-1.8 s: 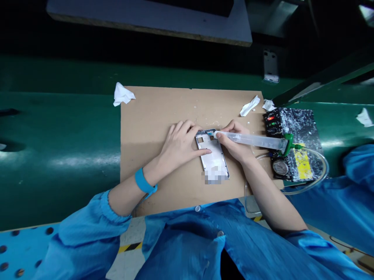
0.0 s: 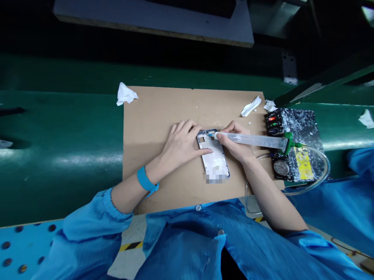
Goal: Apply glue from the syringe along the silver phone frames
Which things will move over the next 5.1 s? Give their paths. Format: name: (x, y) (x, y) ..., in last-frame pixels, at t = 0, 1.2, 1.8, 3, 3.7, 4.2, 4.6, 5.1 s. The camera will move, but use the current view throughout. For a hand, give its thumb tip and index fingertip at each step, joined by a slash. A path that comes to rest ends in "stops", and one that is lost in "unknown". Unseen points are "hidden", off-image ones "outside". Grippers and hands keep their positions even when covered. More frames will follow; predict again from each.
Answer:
clear glue syringe with green cap: (252, 140) (250, 140) (250, 140) hidden hidden hidden (249, 145) (258, 148)
silver phone frame: (213, 156) (214, 156) (214, 155) hidden hidden (244, 65) stops
crumpled white tissue: (126, 94) (126, 94) (126, 94) (126, 94) (126, 94) (126, 94) (123, 100) (144, 95)

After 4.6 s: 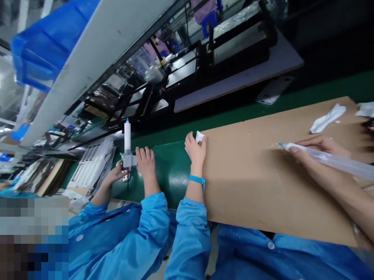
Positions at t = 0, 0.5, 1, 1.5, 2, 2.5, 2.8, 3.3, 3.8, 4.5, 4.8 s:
clear glue syringe with green cap: (333, 161) (353, 166) (333, 165) (334, 164) (322, 166) (313, 157) (307, 153) (310, 151) (314, 149) (333, 161) (330, 162)
crumpled white tissue: (200, 137) (211, 132) (253, 148) (253, 153) (256, 159) (255, 156) (252, 154) (251, 155) (251, 151) (254, 160) (256, 160)
left hand: (204, 137)/(197, 133) (208, 133)/(209, 133) (249, 145)/(244, 147) (248, 146)/(245, 150) (258, 151)/(256, 156) (261, 151)/(253, 157) (259, 149)/(249, 156) (261, 148)/(247, 158) (257, 147)/(245, 154) (260, 152)/(254, 160) (260, 151)/(254, 162)
right hand: (288, 145)/(296, 147) (285, 145)/(293, 146) (275, 154)/(281, 151) (278, 153)/(283, 153) (273, 158)/(276, 156) (270, 155)/(272, 152) (273, 156)/(271, 149) (277, 154)/(273, 147) (279, 150)/(275, 145) (281, 155)/(284, 155) (274, 158)/(279, 158)

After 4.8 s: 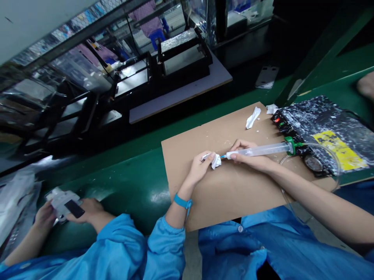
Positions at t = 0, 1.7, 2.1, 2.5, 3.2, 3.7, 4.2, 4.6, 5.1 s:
clear glue syringe with green cap: (261, 150) (257, 135) (258, 136) (260, 138) (265, 141) (267, 147) (299, 180) (267, 143) (261, 139)
crumpled white tissue: (215, 160) hidden (208, 157) (210, 153) (200, 148) (200, 147) (203, 147) stops
right hand: (227, 156)/(232, 154) (231, 131)/(236, 133) (233, 133)/(235, 135) (232, 134)/(235, 137) (241, 134)/(243, 133) (244, 136)/(249, 141) (277, 182)/(266, 167) (254, 133)/(251, 133) (253, 130)/(242, 132)

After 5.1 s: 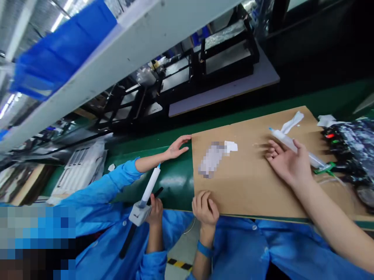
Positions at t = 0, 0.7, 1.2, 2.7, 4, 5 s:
clear glue syringe with green cap: (300, 151) (291, 146) (299, 153) (277, 151) hidden (293, 146)
silver phone frame: (212, 159) (212, 159) (209, 158) (241, 178) (244, 175) (247, 173)
left hand: (209, 200)/(211, 193) (213, 193)/(204, 181) (214, 176)/(199, 163) (243, 167)/(232, 161) (241, 182)/(259, 174) (249, 163)/(241, 153)
right hand: (292, 140)/(278, 139) (254, 142)/(257, 144) (285, 152)/(290, 148) (246, 155)/(258, 156) unknown

